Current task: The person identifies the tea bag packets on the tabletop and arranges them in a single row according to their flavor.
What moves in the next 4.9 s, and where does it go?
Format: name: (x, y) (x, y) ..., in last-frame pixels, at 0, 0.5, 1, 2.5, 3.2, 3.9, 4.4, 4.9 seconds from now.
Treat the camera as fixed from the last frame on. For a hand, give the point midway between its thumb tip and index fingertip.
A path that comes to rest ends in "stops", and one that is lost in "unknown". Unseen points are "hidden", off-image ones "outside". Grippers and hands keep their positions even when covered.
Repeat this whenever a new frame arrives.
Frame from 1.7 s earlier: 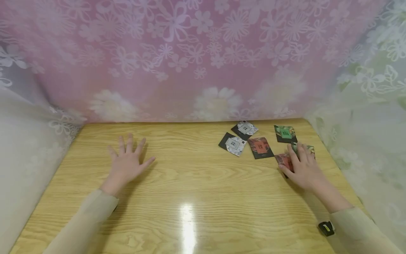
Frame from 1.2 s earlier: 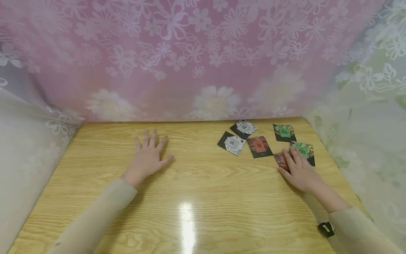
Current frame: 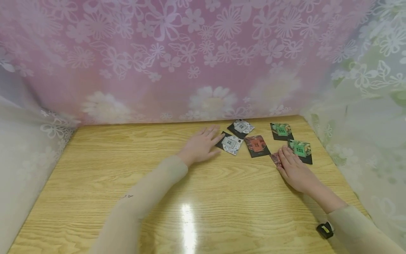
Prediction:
white and black tea packet: (230, 143) (230, 143) (227, 144) (176, 138) (149, 141) (147, 143) (144, 143) (137, 143)
left hand: (227, 142) (237, 142) (234, 143) (184, 137) (158, 140) (151, 140) (153, 141) (143, 141)

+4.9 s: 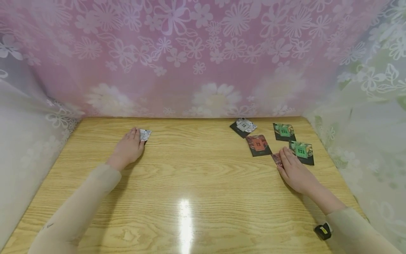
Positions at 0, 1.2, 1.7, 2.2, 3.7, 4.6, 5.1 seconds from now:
white and black tea packet: (140, 138) (128, 142) stops
white and black tea packet: (243, 127) (243, 127) (243, 127) (243, 127) (243, 127) (241, 129) (232, 131)
left hand: (146, 135) (135, 143) (135, 145) (146, 141) (231, 132) (246, 136) unknown

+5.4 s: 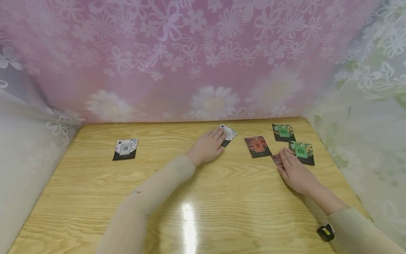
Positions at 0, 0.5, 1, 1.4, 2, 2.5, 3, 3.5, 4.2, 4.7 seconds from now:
white and black tea packet: (224, 135) (223, 136) (205, 139) (190, 142) (170, 145) (163, 146) (159, 148) stops
left hand: (230, 140) (230, 137) (213, 140) (197, 142) (179, 145) (172, 146) (168, 147) unknown

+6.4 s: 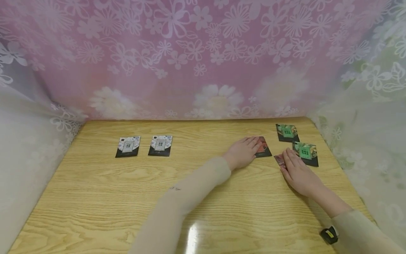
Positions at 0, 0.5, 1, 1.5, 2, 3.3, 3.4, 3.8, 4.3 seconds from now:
red and black tea packet: (259, 147) (254, 148) (242, 151) (229, 151) (215, 151) (195, 146) stops
left hand: (263, 149) (258, 150) (245, 152) (232, 153) (220, 151) (202, 149) (203, 150) (203, 152) (203, 154)

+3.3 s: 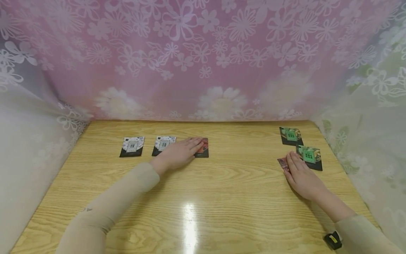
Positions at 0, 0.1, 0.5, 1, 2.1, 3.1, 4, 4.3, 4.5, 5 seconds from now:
red and black tea packet: (292, 168) (292, 168) (292, 168) (292, 168) (287, 165) (259, 156) (233, 150) stops

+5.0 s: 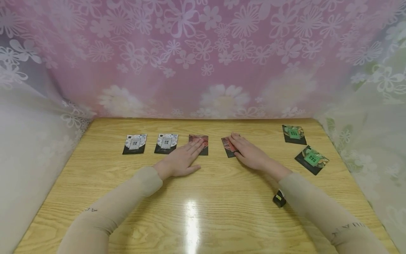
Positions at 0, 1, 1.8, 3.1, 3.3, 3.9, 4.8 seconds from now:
green and black tea packet: (294, 134) (294, 134) (294, 134) (294, 134) (294, 134) (293, 134) (280, 134)
right hand: (236, 144) (231, 144) (229, 145) (270, 131) (280, 130) (293, 130) (280, 132)

